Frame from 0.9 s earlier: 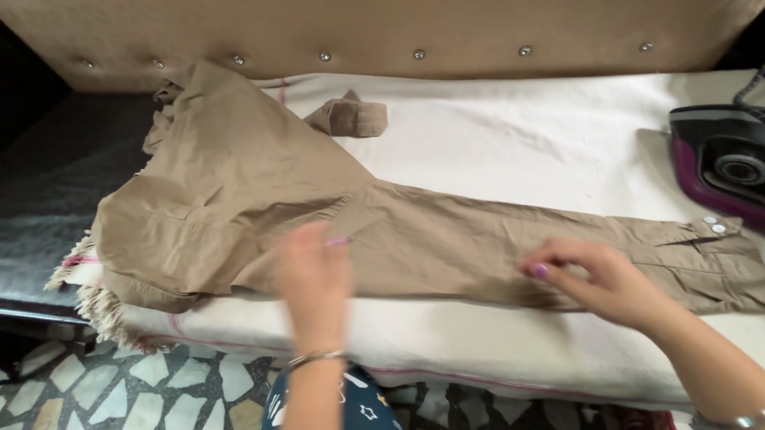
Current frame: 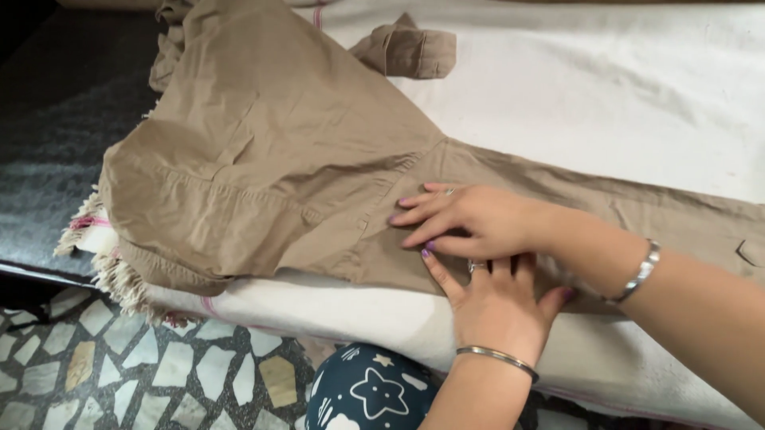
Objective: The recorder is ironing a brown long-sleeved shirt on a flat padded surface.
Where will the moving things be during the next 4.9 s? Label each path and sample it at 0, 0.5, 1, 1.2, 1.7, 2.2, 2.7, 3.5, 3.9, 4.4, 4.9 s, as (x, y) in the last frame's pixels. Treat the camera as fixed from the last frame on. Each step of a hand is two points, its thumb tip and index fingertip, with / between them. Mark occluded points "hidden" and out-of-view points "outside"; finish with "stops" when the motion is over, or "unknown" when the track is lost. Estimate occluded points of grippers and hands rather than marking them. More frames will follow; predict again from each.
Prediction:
purple and black iron: outside outside outside outside outside outside outside (549, 237) (595, 275) (523, 248) (437, 244)
left hand: (568, 296)/(524, 242) (564, 294)/(532, 232) (572, 296)/(541, 234) (563, 289)/(549, 232) (697, 281)/(667, 219) outside/(729, 220) (627, 284)/(603, 232) (348, 288)/(346, 301) (333, 281)/(340, 300) (319, 277)/(330, 294) (326, 278)/(336, 290)
right hand: (432, 242)/(399, 234) (385, 280)/(373, 224) (559, 275)/(559, 220) (662, 351)/(611, 299) outside outside outside (515, 240)/(516, 198) (566, 302)/(556, 254) (495, 272)/(504, 208) (401, 254)/(400, 198)

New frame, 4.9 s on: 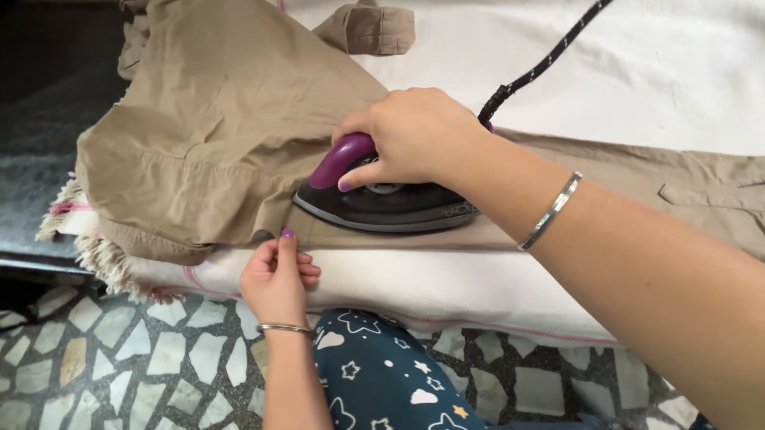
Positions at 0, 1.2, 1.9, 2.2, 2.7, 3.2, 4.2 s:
purple and black iron: (385, 191) (347, 213) (490, 242) (419, 227) (378, 226) (498, 240) (408, 218)
left hand: (288, 234)/(299, 246) (271, 250)/(263, 254) (312, 250)/(296, 226) (296, 247)/(279, 221) (338, 253)/(301, 217) (349, 250)/(342, 226) (337, 258)/(307, 225)
right hand: (346, 192)/(344, 145) (309, 216)/(320, 171) (451, 250)/(453, 211) (382, 239)/(383, 192) (326, 225)/(336, 190) (445, 234)/(449, 182) (361, 209)/(366, 173)

